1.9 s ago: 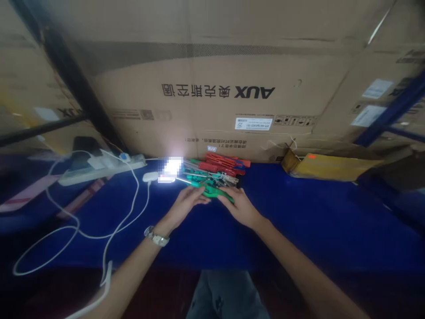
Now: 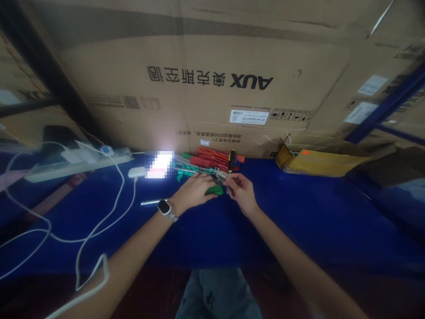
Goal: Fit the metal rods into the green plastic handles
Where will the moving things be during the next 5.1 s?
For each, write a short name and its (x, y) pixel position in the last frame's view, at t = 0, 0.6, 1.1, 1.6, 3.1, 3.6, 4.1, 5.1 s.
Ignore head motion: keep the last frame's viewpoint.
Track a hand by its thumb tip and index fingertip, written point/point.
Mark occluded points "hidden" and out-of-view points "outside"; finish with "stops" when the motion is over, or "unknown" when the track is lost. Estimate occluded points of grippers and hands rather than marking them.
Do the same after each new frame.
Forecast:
black and yellow screwdriver: (230, 166) (227, 162) (227, 164) (225, 165) (227, 164) (218, 164) (220, 164) (228, 171)
right hand: (226, 177)/(229, 178) (218, 169)/(220, 169) (217, 172)/(219, 171) (216, 172)/(217, 172) (212, 164)/(221, 165) (211, 168)/(220, 173) (210, 170)/(220, 171) (209, 177)/(213, 176)

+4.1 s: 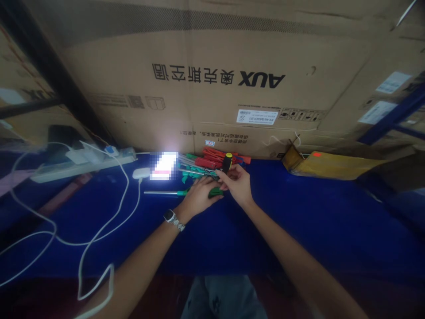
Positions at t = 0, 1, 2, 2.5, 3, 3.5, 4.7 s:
black and yellow screwdriver: (226, 166) (234, 173) (229, 166) (228, 166) (230, 166) (224, 166) (228, 164)
right hand: (216, 172)/(226, 173) (215, 179)/(219, 178) (219, 179)/(223, 182) (219, 178)/(225, 181) (220, 180)/(221, 182) stops

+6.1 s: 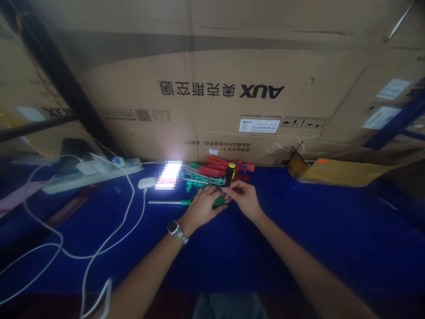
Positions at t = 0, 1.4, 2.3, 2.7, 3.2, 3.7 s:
green utility lighter with metal rod: (211, 203) (210, 201) (209, 201) (210, 200) (218, 200) (220, 181)
black and yellow screwdriver: (229, 176) (242, 170) (251, 190) (248, 192) (245, 188) (245, 188)
left hand: (225, 206)/(225, 198) (226, 203)/(226, 198) (223, 209)/(218, 197) (224, 206)/(222, 197) (229, 206)/(231, 199) (224, 192)/(220, 192)
right hand: (222, 190)/(228, 192) (229, 184)/(232, 187) (247, 196)/(249, 203) (246, 198)/(247, 202) (227, 207)/(224, 198) (229, 199)/(230, 198)

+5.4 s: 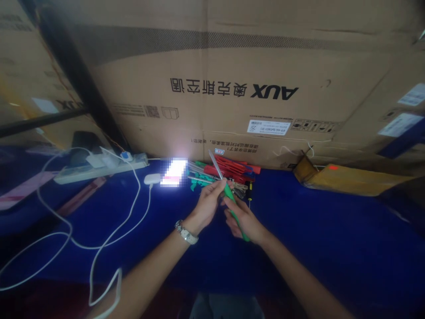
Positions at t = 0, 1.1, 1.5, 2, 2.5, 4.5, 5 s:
green utility lighter with metal rod: (230, 198) (236, 202) (228, 200) (229, 207) (230, 210) (229, 202) (229, 207)
left hand: (228, 180)/(233, 185) (231, 185)/(236, 188) (222, 177)/(222, 186) (223, 179)/(229, 184) (223, 180)/(227, 182) (228, 184)/(232, 188) (227, 180)/(231, 194)
right hand: (225, 196)/(221, 204) (231, 184)/(226, 188) (221, 182)/(218, 189) (221, 189)/(221, 198) (223, 190)/(222, 198) (225, 191)/(225, 202) (215, 200)/(227, 210)

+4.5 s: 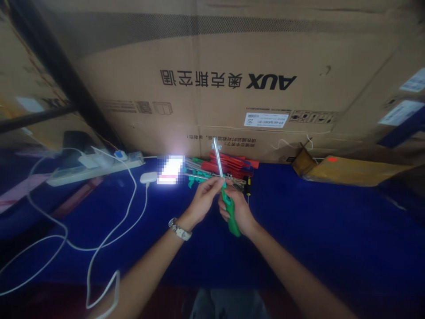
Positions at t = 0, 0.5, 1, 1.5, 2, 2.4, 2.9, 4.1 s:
green utility lighter with metal rod: (227, 198) (227, 203) (213, 215) (221, 212) (223, 210) (228, 216) (238, 204) (230, 185)
left hand: (226, 180)/(230, 183) (224, 176)/(229, 190) (190, 152)/(193, 168) (185, 152)/(191, 168) (187, 152)/(192, 166) (178, 142)/(178, 151) (212, 174)/(214, 177) (227, 177)/(226, 174)
right hand: (222, 188)/(223, 198) (212, 197)/(226, 206) (201, 209)/(208, 220) (210, 206)/(213, 218) (210, 206)/(216, 218) (216, 209)/(223, 221) (226, 191)/(228, 203) (218, 182)/(224, 179)

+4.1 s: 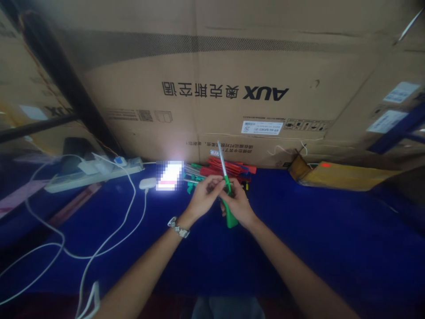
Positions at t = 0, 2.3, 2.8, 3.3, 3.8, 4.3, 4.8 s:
green utility lighter with metal rod: (228, 191) (219, 179) (217, 182) (218, 182) (218, 183) (219, 186) (217, 182)
left hand: (225, 183)/(224, 180) (222, 187)/(222, 174) (217, 182)/(219, 176) (224, 195)/(222, 171) (221, 191)/(220, 170) (223, 194)/(222, 171) (224, 195)/(222, 173)

